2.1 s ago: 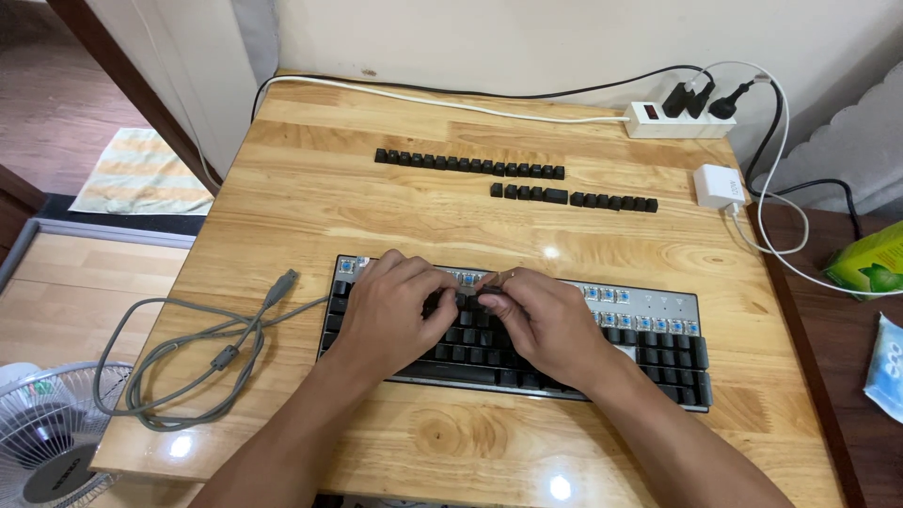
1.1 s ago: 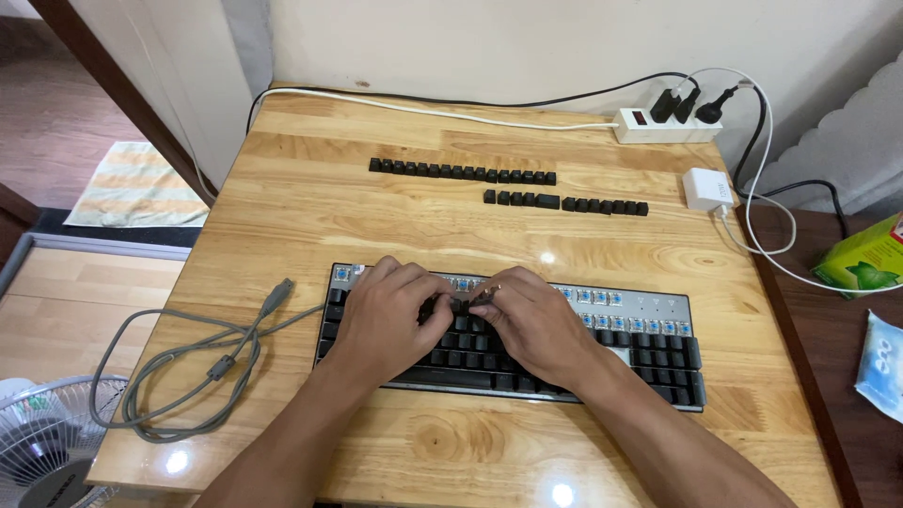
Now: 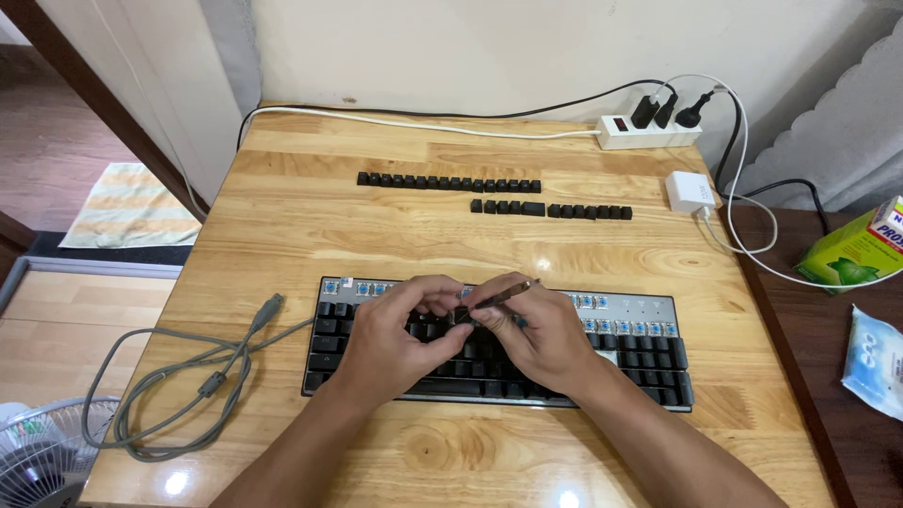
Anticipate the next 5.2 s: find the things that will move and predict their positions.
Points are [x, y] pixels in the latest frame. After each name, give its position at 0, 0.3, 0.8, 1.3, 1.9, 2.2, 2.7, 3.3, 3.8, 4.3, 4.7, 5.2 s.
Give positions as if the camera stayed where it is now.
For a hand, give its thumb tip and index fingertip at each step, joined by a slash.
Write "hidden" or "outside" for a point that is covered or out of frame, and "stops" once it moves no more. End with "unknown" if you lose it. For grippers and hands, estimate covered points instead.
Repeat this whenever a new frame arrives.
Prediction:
wire keycap puller with black handle: [498, 296] [493, 290] [497, 271] [525, 253] [562, 238] [564, 238] [559, 241] [559, 238] [516, 264] [485, 278] [480, 282] [446, 302]
black keycap: [461, 315] [463, 319] [471, 320] [451, 275] [451, 212] [459, 206] stops
left hand: [472, 329]/[459, 289] [471, 333]/[459, 288] [469, 325]/[477, 303] [448, 294]/[451, 270] [440, 220]/[449, 216] [453, 209]/[458, 202] [456, 208]/[461, 198] [462, 239]/[459, 224] [442, 314]/[443, 304] [431, 310]/[434, 308] [419, 309]/[423, 307] [420, 309]/[420, 308]
right hand: [475, 304]/[465, 300] [476, 301]/[463, 299] [483, 294]/[483, 275] [508, 274]/[510, 255] [542, 257]/[548, 241] [545, 257]/[551, 240] [542, 258]/[547, 244] [543, 255]/[543, 243] [513, 274]/[504, 273] [474, 286]/[482, 276] [468, 291]/[476, 280] [442, 307]/[444, 307]

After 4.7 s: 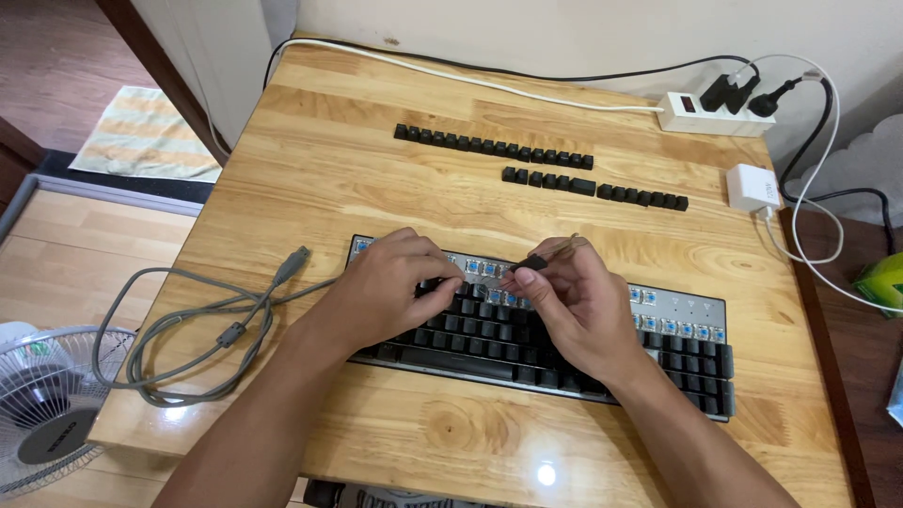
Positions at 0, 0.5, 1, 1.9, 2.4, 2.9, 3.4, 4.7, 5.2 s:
wire keycap puller with black handle: [532, 264] [492, 282] [501, 286] [518, 284] [523, 277] [559, 244] [562, 244] [559, 245] [555, 248]
black keycap: [480, 291] [480, 291] [480, 291] [485, 283] [481, 292] [499, 283] [476, 216] [489, 169] [498, 171]
left hand: [459, 284]/[462, 282] [460, 284]/[458, 283] [463, 283]/[459, 283] [493, 294]/[485, 277] [510, 307]/[505, 271] [510, 292]/[507, 278] [484, 234]/[489, 213] [485, 172]/[495, 152] [491, 177]/[499, 149]
right hand: [518, 273]/[527, 261] [487, 286]/[489, 286] [487, 296]/[489, 285] [510, 286]/[498, 287] [513, 279]/[503, 286] [537, 256]/[529, 265] [542, 258]/[535, 269] stops

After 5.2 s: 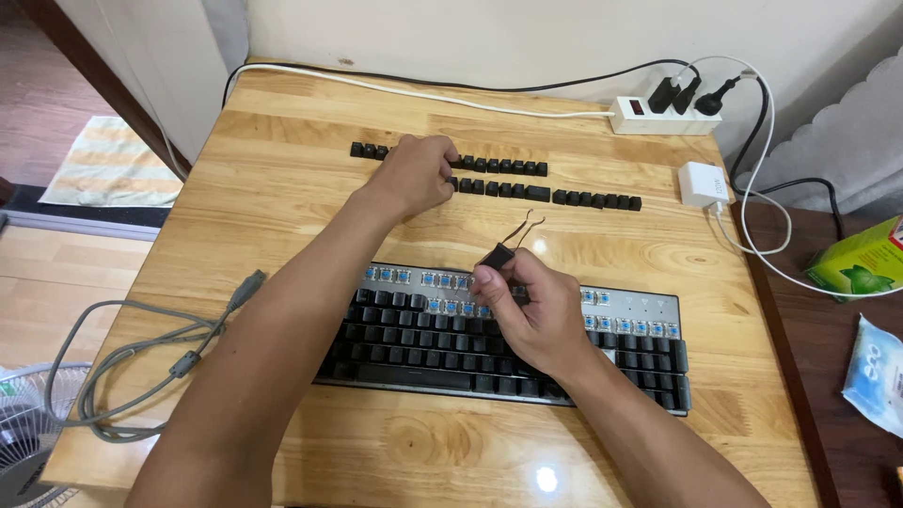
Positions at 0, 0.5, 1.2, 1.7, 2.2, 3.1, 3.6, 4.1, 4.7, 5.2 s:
wire keycap puller with black handle: [497, 258] [499, 254] [473, 231] [456, 269] [441, 285] [427, 289] [423, 296] [417, 299] [440, 290] [457, 266]
left hand: [446, 190]/[453, 162] [432, 289]/[437, 263] [403, 333]/[414, 302] [403, 339]/[408, 304] [398, 337]/[401, 304] [413, 313]/[408, 289] [410, 307]/[407, 292] [414, 307]/[409, 285] stops
right hand: [479, 272]/[477, 285] [481, 269]/[491, 250] [455, 249]/[465, 239] [439, 274]/[438, 271] [432, 291]/[436, 294] [418, 297]/[425, 292] [417, 300]/[412, 295] [423, 299]/[411, 293] [424, 299]/[420, 291] [439, 276]/[435, 283]

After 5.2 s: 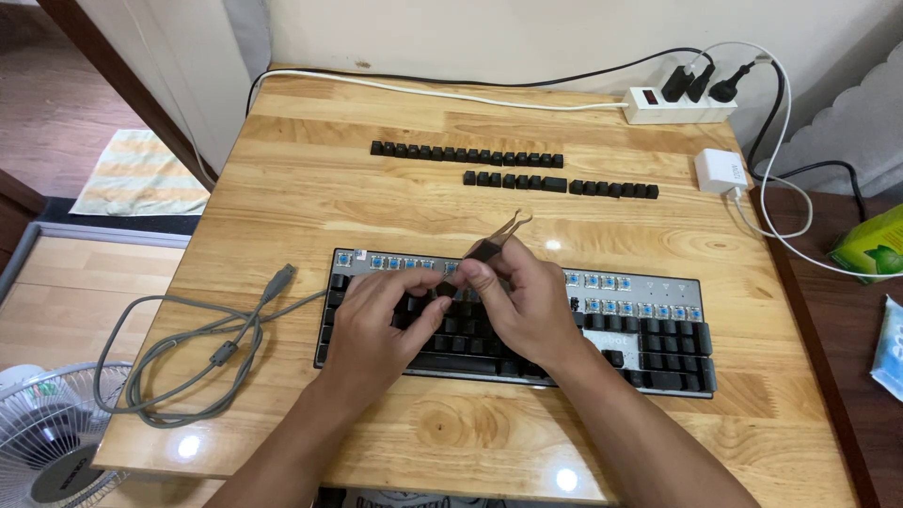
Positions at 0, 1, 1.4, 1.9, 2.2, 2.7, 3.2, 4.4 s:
wire keycap puller with black handle: [484, 251] [566, 218] [559, 221] [555, 223] [555, 224] [521, 234] [444, 278] [430, 274]
black keycap: [444, 289] [444, 191] [452, 179] stops
left hand: [444, 299]/[439, 274] [438, 191]/[439, 190] [446, 177]/[445, 180] [448, 179]/[448, 173] [445, 183]/[444, 171] [390, 244]/[402, 229] [389, 245]/[402, 248] [387, 245]/[402, 246]
right hand: [467, 261]/[463, 269] [550, 222]/[543, 233] [543, 228]/[539, 236] [542, 230]/[538, 236] [542, 231]/[539, 236] [504, 243]/[498, 237] [435, 281]/[436, 290] [460, 300]/[465, 256]

